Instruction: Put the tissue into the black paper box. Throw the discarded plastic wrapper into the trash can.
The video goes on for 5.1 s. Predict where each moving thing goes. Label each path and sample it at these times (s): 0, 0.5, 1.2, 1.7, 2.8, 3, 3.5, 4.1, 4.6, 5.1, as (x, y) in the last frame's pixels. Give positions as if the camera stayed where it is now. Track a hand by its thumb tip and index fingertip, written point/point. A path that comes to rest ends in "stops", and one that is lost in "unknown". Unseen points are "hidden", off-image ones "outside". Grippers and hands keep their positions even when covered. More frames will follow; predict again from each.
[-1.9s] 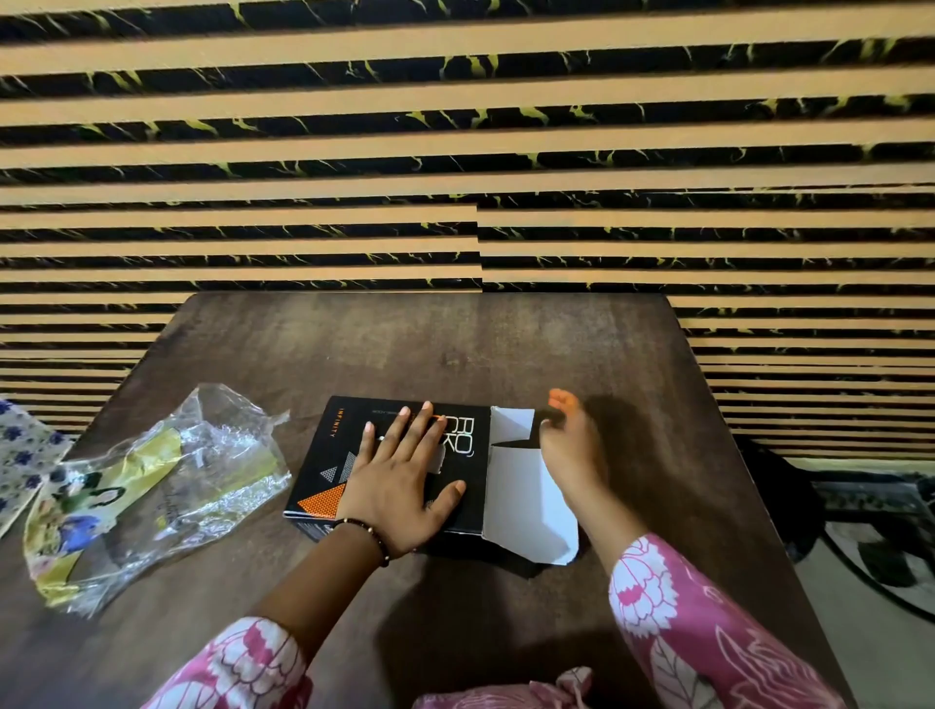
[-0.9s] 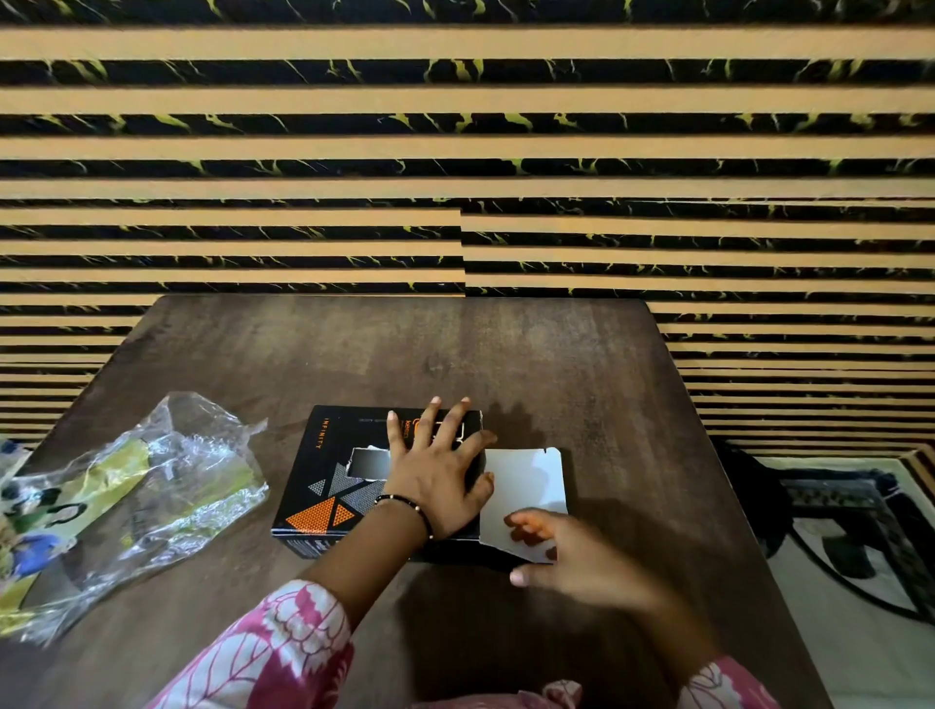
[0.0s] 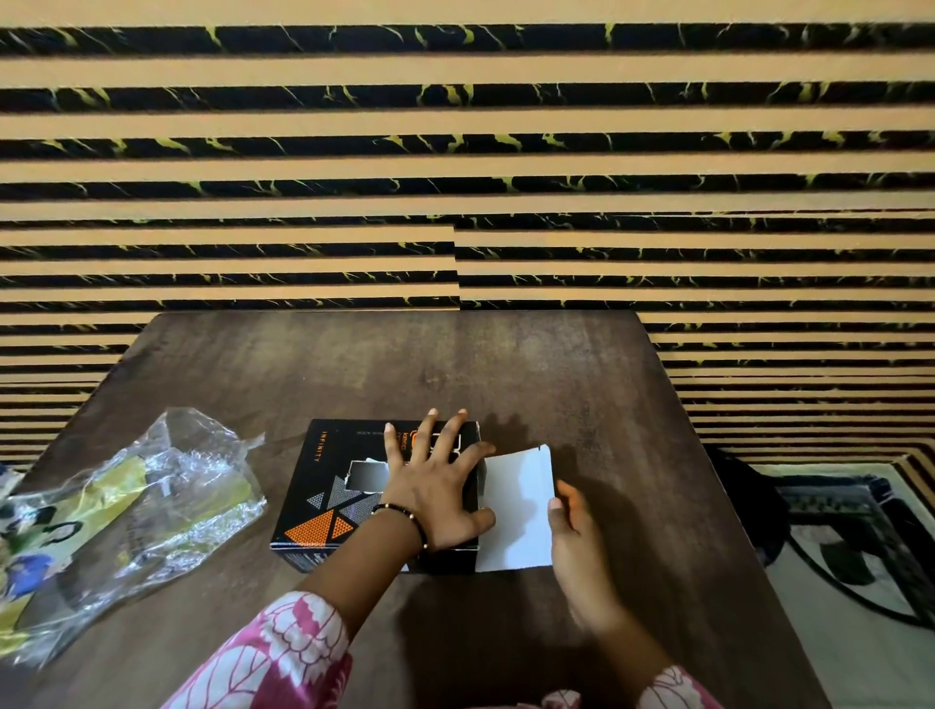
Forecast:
black paper box with orange triangles: (380, 490) (384, 491) (380, 492) (389, 490) (412, 338) (415, 321) (409, 311) (412, 320) stops
clear plastic wrapper with yellow print: (126, 523) (126, 523) (126, 523) (126, 523) (126, 523) (126, 523) (126, 523) (206, 513) (278, 495) (330, 501)
left hand: (489, 510)/(492, 443) (479, 470)/(479, 416) (477, 465)/(472, 412) (346, 490)/(339, 438) (385, 321)/(377, 295) (391, 303)/(383, 277) (385, 312)/(369, 282) (86, 536)/(34, 512) (163, 573)/(126, 494) (220, 556)/(219, 538)
right hand: (550, 497)/(551, 476) (478, 503)/(490, 453) (471, 513)/(481, 471) (436, 492)/(461, 444) (440, 320)/(457, 303) (442, 299)/(458, 285) (432, 314)/(445, 287) (244, 525)/(277, 492) (239, 521)/(241, 494) (242, 557)/(241, 534)

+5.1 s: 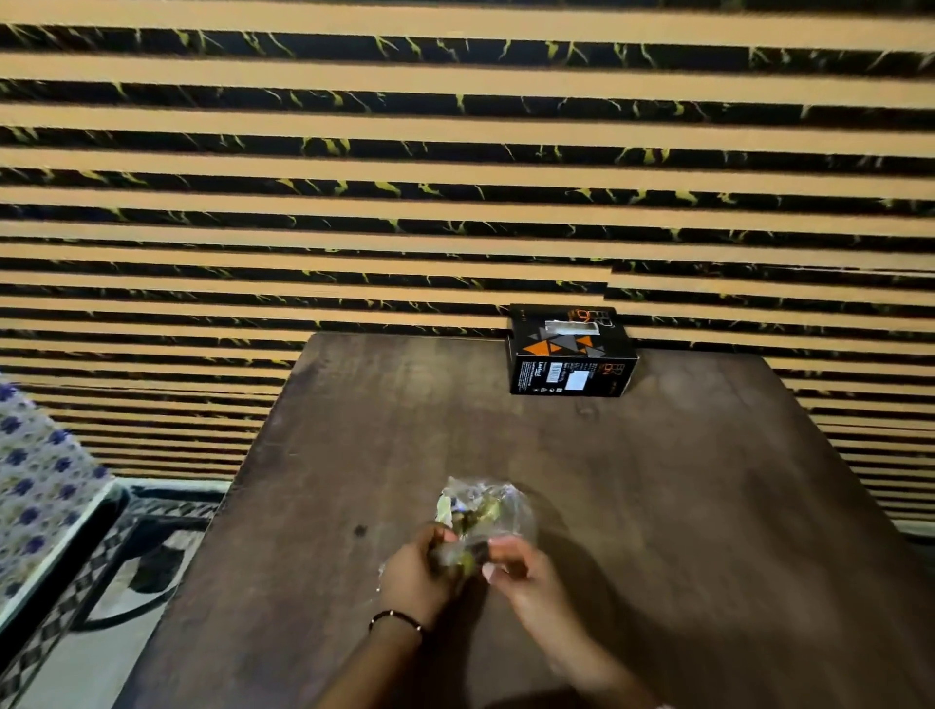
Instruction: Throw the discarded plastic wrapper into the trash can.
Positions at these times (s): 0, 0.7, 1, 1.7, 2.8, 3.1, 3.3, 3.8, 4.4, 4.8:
clear plastic wrapper with yellow print: (479, 523) (499, 540) (495, 543) (531, 567) outside outside outside outside outside outside
left hand: (471, 566)/(459, 549) (517, 561)/(470, 470) (520, 579)/(515, 516) (537, 584)/(541, 546) outside outside outside outside outside outside
right hand: (480, 570)/(483, 547) (498, 558)/(497, 513) (487, 563)/(486, 520) (548, 592)/(542, 559) outside outside outside outside outside outside

